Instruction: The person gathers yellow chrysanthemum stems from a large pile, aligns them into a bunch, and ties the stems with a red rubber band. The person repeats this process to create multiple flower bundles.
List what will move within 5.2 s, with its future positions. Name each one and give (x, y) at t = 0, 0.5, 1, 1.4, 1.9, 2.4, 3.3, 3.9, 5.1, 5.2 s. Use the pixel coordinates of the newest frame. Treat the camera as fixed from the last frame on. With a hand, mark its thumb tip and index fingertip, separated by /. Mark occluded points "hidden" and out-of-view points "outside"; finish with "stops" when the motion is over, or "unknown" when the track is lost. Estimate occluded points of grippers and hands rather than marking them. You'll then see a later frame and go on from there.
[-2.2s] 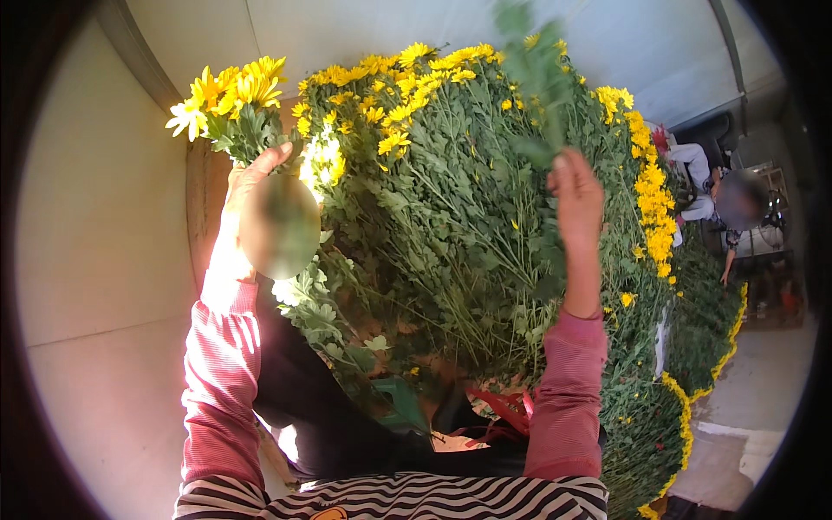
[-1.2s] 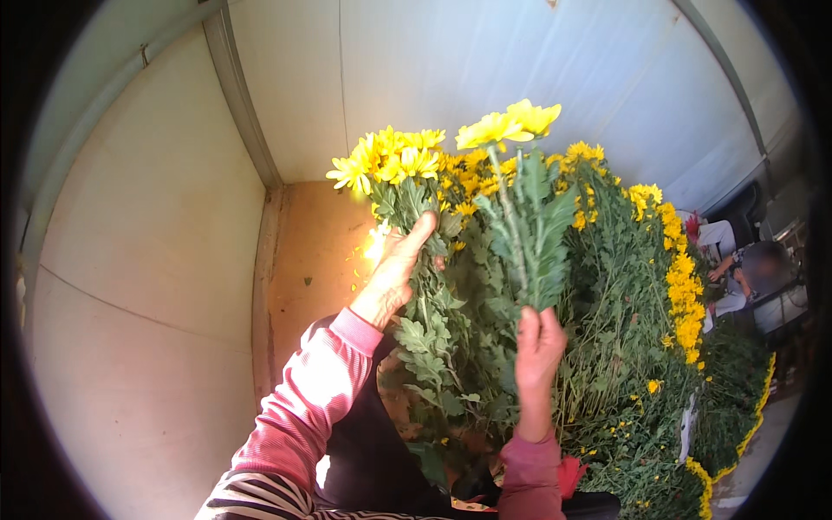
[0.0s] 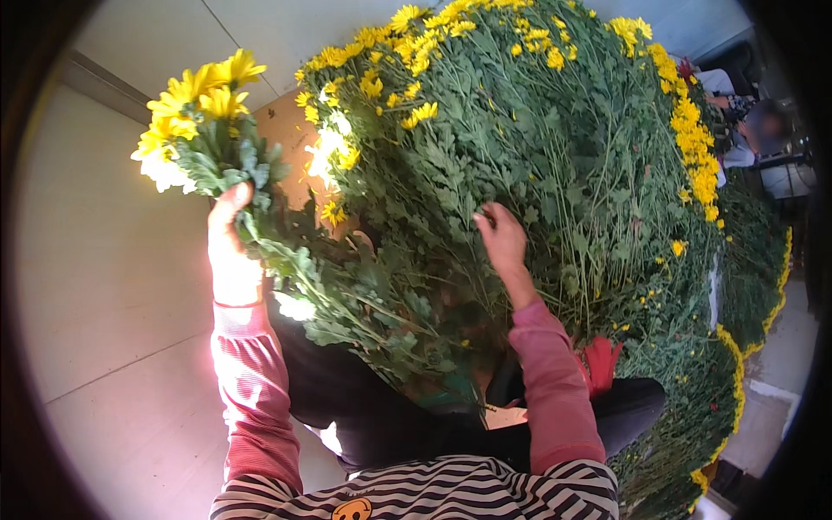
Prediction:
bunch of yellow chrysanthemums: (247, 201) (296, 168) (328, 164) (234, 200) hidden hidden (198, 90) hidden (479, 357) (514, 375)
yellow chrysanthemum stem: (458, 175) (463, 101) (350, 128) hidden hidden hidden hidden hidden hidden hidden
yellow chrysanthemum stem: hidden hidden hidden hidden (311, 21) (552, 202) (624, 151) (759, 320) hidden hidden
left hand: (240, 185)/(258, 158) (313, 184)/(331, 150) (352, 195)/(359, 164) (152, 149)/(171, 128) unknown
right hand: (475, 217)/(486, 213) (474, 182)/(486, 145) (410, 230)/(392, 184) (491, 304)/(490, 299) (501, 303)/(549, 232) (579, 134)/(585, 103) (659, 172)/(648, 142) (710, 333)/(726, 312) (503, 382)/(532, 308) (515, 415)/(529, 363)

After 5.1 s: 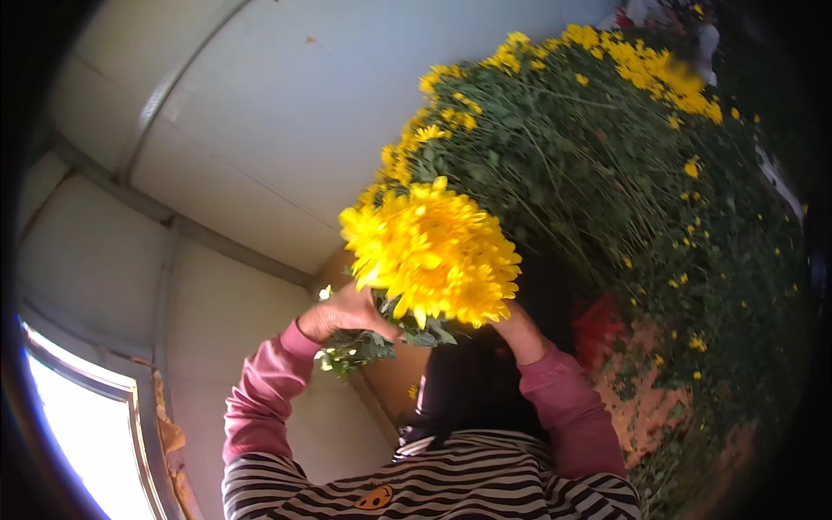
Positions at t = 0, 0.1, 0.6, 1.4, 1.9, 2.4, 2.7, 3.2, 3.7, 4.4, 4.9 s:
bunch of yellow chrysanthemums: (403, 292) (454, 312) (502, 315) (493, 317) (472, 288) (444, 256) (456, 264) (436, 268) (478, 284) (481, 361) (476, 365)
red band: hidden hidden hidden hidden hidden (601, 323) (589, 308) (736, 334) (474, 341) (512, 325) (514, 347)
left hand: (401, 345)/(421, 297) (437, 352)/(456, 309) (501, 325)/(501, 289) (506, 339)/(505, 283) (464, 309)/(457, 291) (454, 290)/(448, 267) (467, 299)/(463, 280) (448, 300)/(449, 284) (472, 312)/(478, 303) (507, 319)/(517, 333) (535, 365)/(532, 352)
right hand: (428, 307)/(430, 260) (443, 329)/(441, 292) (559, 327)/(567, 308) (501, 345)/(514, 276) (593, 274)/(587, 275) (615, 323)/(597, 332) (603, 293)/(594, 304) (733, 318)/(733, 318) (476, 344)/(475, 337) (507, 298)/(503, 305) (488, 345)/(507, 335)

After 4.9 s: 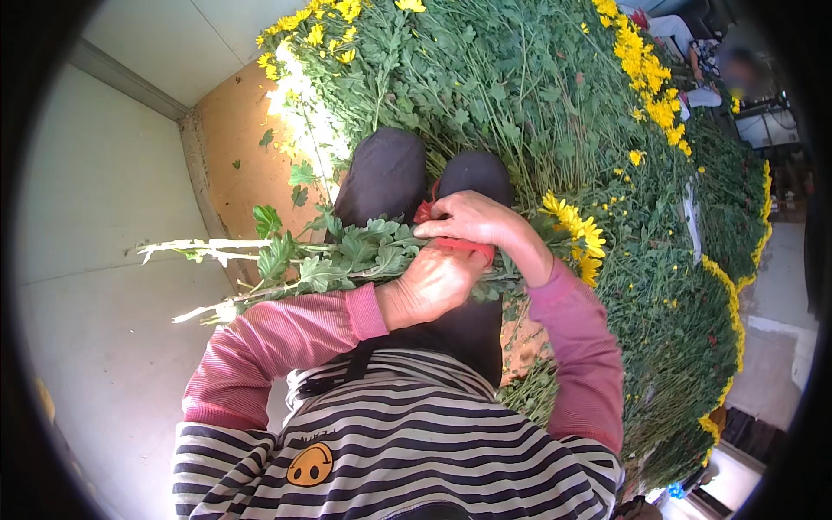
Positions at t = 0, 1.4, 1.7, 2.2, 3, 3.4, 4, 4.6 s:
bunch of yellow chrysanthemums: (403, 253) (437, 258) (426, 261) (421, 251) (427, 257) (422, 256) (418, 257) (415, 258)
red band: (455, 243) (448, 218) (433, 259) (452, 234) (474, 251) (440, 235) (445, 241) (451, 258)
left hand: (481, 273)/(480, 257) (437, 211)/(445, 213) (438, 239)/(438, 231) (444, 222)/(432, 216) (465, 264)/(463, 253) (451, 221)/(455, 226) (437, 248)/(442, 243) (436, 258)/(443, 248)
right hand: (422, 231)/(440, 225) (435, 253)/(450, 190) (458, 237)/(452, 196) (473, 213)/(459, 215) (503, 250)/(496, 260) (454, 254)/(458, 242) (454, 244)/(461, 246) (461, 259)/(458, 254)

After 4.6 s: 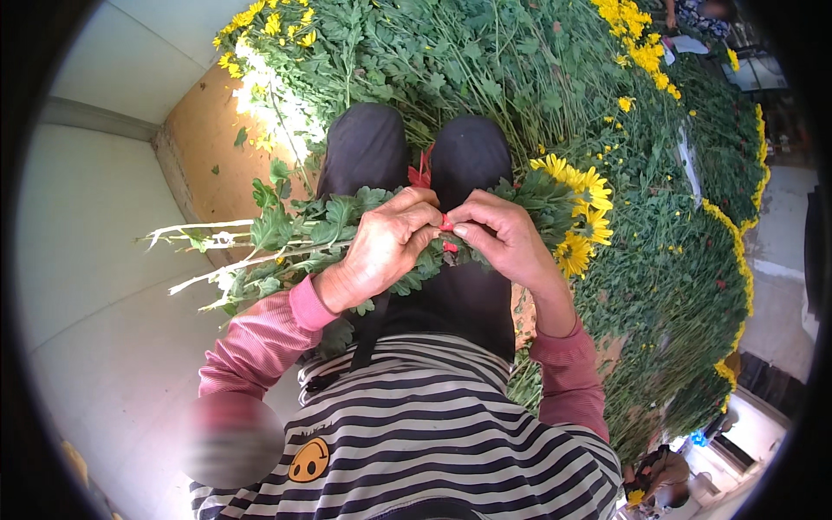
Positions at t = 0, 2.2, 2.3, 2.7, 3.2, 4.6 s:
bunch of yellow chrysanthemums: (410, 237) (633, 223) (654, 256) (614, 368) (530, 434) hidden
red band: (447, 231) (670, 243) (683, 284) (618, 374) (519, 452) hidden
left hand: (432, 233)/(437, 221) outside/(309, 7) outside (364, 72)/(360, 67) (400, 111)/(404, 101) (376, 230)/(383, 207)
right hand: (458, 231)/(455, 225) (674, 231)/(666, 225) (686, 269)/(680, 259) (632, 371)/(625, 362) (534, 453)/(527, 445) (573, 188)/(555, 183)

